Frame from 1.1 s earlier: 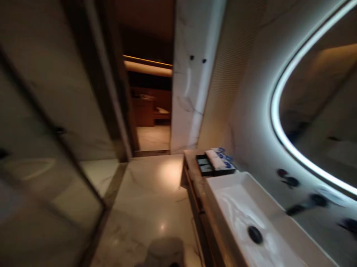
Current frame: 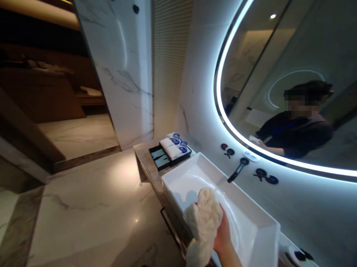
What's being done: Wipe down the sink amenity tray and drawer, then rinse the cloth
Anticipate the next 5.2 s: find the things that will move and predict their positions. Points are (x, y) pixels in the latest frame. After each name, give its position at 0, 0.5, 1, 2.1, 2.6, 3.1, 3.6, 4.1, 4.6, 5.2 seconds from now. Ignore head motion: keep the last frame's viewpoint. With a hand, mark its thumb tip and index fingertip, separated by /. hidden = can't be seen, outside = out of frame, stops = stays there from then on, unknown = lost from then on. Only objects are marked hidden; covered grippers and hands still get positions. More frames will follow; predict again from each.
white cloth: (204, 221) (216, 206) hidden (211, 198) (212, 186) (216, 184) (219, 182) (213, 189) (217, 182) (220, 187)
right hand: (217, 202)/(201, 205) (268, 183)/(267, 185) (263, 172)/(254, 177) (216, 206)/(217, 203) (210, 181)/(209, 182) (221, 178)/(220, 183) (223, 183)/(221, 183) (217, 189)/(214, 193) (216, 187)/(216, 182) (224, 200)/(222, 189)

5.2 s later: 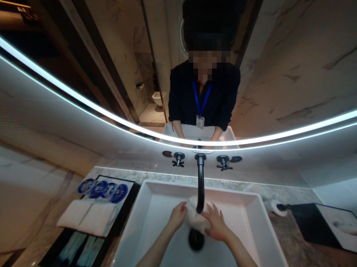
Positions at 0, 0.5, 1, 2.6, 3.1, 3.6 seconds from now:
white cloth: (196, 217) (185, 219) (193, 217) (204, 223) (205, 220) (201, 221)
right hand: (209, 227)/(200, 208) (172, 235)/(175, 223) (202, 211)/(205, 199) unknown

